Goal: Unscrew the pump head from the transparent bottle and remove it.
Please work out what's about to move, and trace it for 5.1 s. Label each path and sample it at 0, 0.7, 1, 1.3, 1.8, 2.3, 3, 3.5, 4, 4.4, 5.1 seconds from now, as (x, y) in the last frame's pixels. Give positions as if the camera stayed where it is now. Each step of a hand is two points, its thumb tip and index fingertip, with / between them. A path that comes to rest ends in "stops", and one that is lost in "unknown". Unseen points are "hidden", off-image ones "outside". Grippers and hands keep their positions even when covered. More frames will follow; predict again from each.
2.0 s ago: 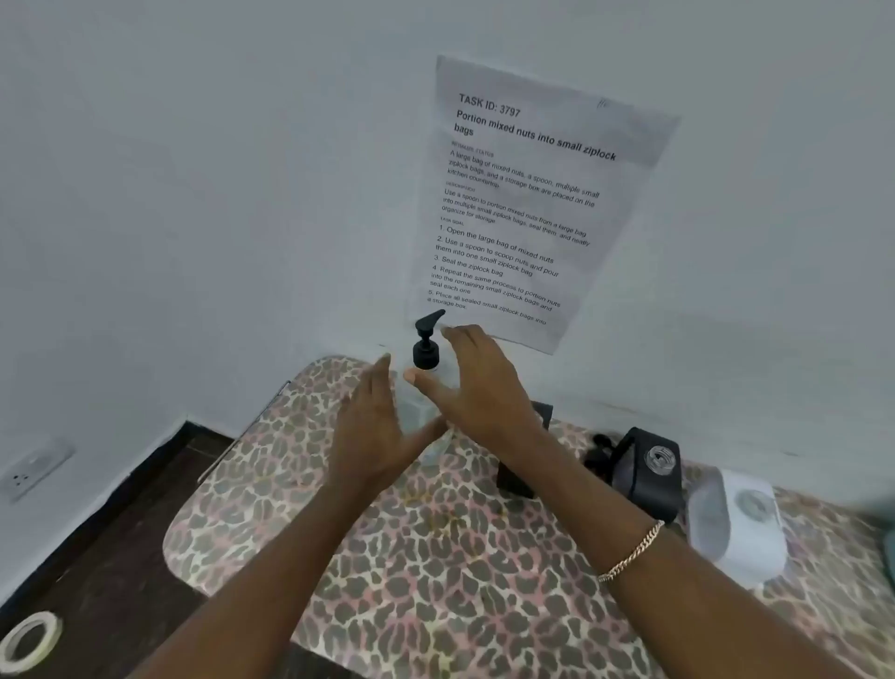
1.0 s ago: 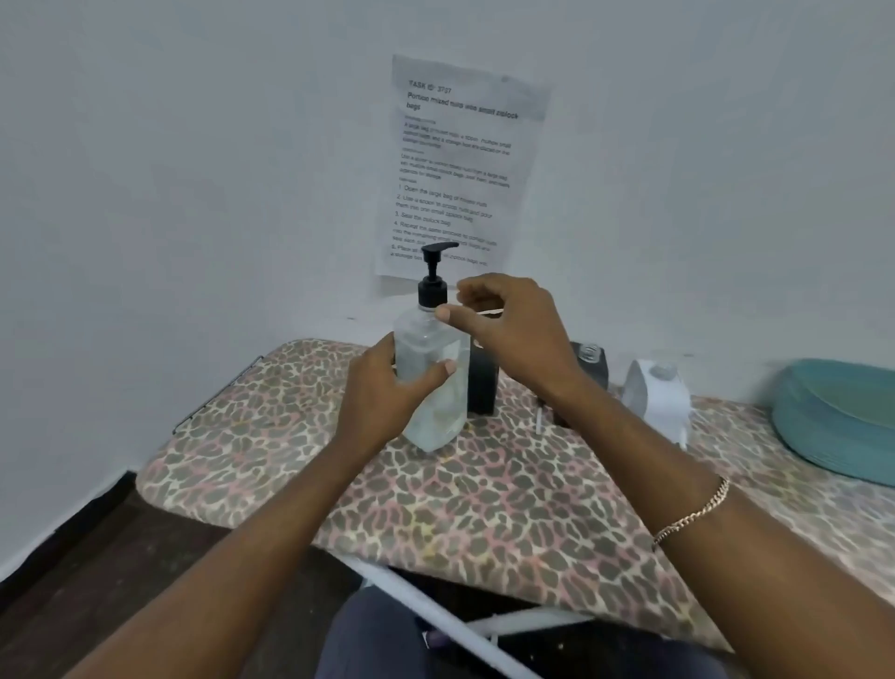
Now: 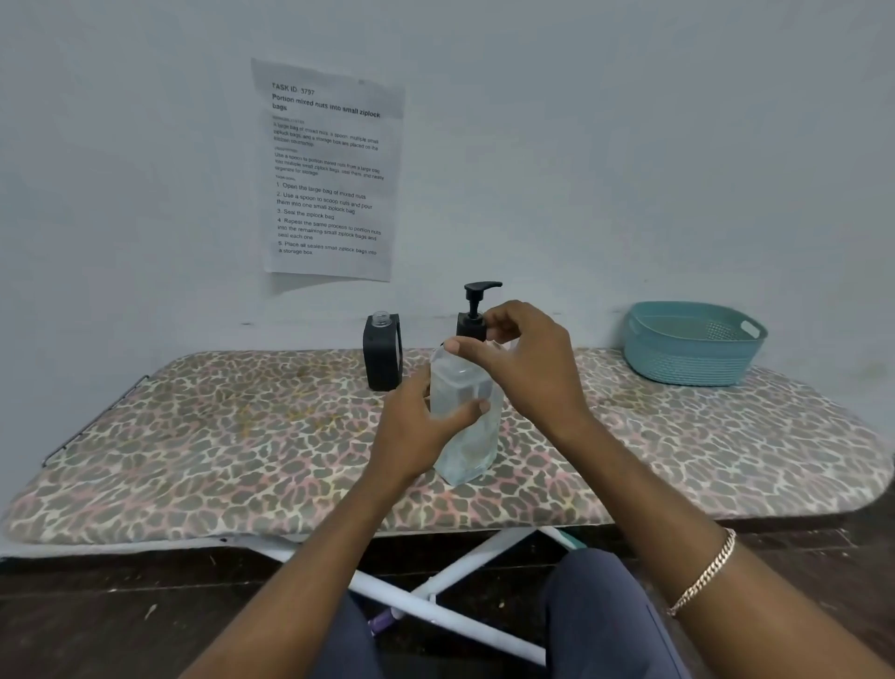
transparent plastic bottle: (466, 413) (464, 411) (462, 414) (450, 418) (448, 422) (448, 420) (448, 420) (448, 422) (448, 422) (448, 419) (447, 428)
black pump head with long tube: (473, 321) (470, 323) (470, 321) (454, 324) (453, 327) (454, 324) (452, 326) (452, 326) (453, 322) (475, 275) (501, 119)
left hand: (485, 395)/(465, 364) (482, 399)/(462, 361) (481, 400)/(458, 364) (467, 406)/(445, 367) (467, 406)/(442, 367) (467, 407)/(440, 367) (465, 408)/(440, 368) (466, 407)/(437, 365) (465, 408)/(437, 368) (466, 412)/(435, 371) (481, 412)/(434, 360)
right hand: (452, 339)/(481, 329) (466, 331)/(458, 317) (451, 338)/(465, 321) (431, 335)/(448, 307) (428, 333)/(451, 295) (440, 332)/(450, 295) (421, 331)/(458, 300) (456, 328)/(448, 299) (452, 339)/(451, 312) (475, 291)/(474, 256) (506, 138)/(504, 94)

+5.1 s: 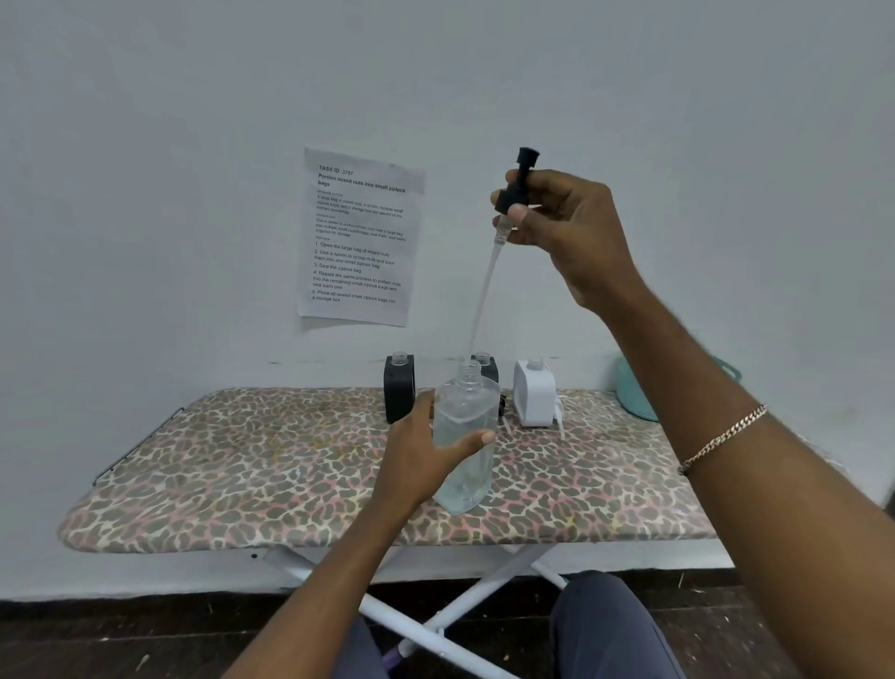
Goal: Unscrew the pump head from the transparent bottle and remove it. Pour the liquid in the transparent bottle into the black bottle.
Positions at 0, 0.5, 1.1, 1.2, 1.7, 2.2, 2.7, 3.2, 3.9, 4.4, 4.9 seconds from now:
transparent plastic bottle: (464, 442) (451, 412) (451, 412) (451, 412) (451, 412) (451, 412) (451, 412) (451, 412) (439, 424) (354, 412) (353, 410)
black pump head with long tube: (510, 203) (459, 185) (310, 299) (298, 317) (294, 403) (291, 423) stops
left hand: (493, 429)/(452, 388) (437, 367)/(399, 340) (326, 415)/(324, 413) (308, 427)/(309, 428) (272, 478)/(271, 482) (267, 485)/(265, 488) (275, 451)/(253, 453) (452, 421)/(404, 389) (458, 422)/(429, 403) (378, 402)/(346, 391) (377, 400)/(343, 387)
right hand: (513, 215)/(511, 185) (464, 199)/(455, 175) (313, 306)/(318, 310) (296, 320)/(301, 321) (287, 401)/(297, 395) (286, 425)/(299, 411) (300, 397)/(313, 384) (372, 307)/(388, 295) (444, 332)/(449, 332) (378, 370)/(411, 367) (396, 385)/(419, 387)

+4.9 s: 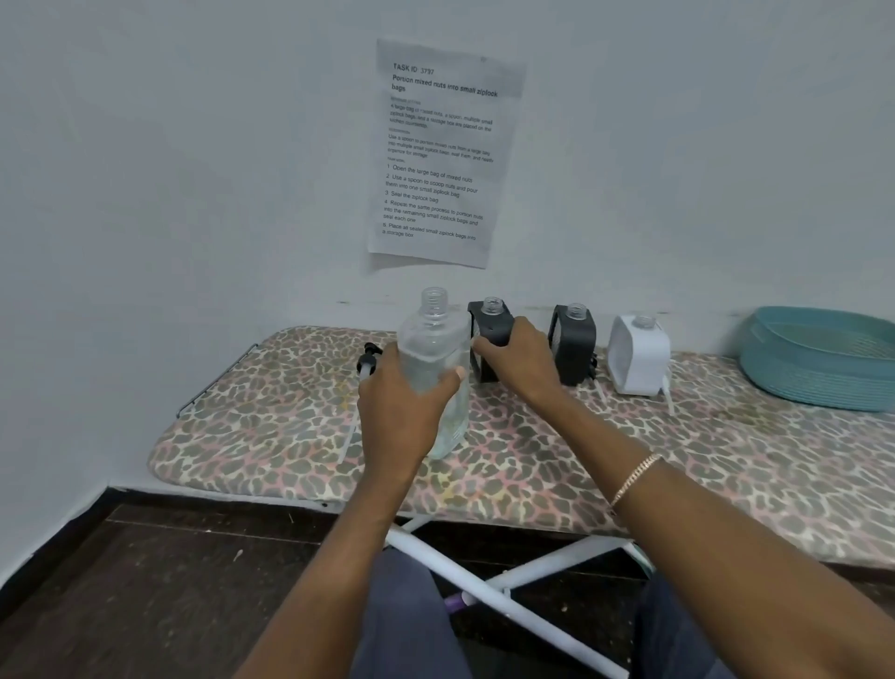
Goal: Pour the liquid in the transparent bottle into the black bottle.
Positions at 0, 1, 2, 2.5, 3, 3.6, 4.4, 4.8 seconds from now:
transparent plastic bottle: (434, 374) (504, 386) (488, 402) (478, 398) stops
black square bottle: (491, 340) (597, 430) (585, 440) (580, 441) stops
left hand: (460, 361)/(420, 341) (511, 402)/(478, 371) (492, 432)/(486, 375) (470, 420)/(490, 362) (466, 418)/(493, 358) stops
right hand: (476, 339)/(502, 343) (587, 441)/(610, 409) (560, 460)/(588, 425) (557, 461)/(583, 421) (558, 461)/(584, 418) (558, 462)/(583, 416) (570, 458)/(584, 426) (574, 459)/(584, 426)

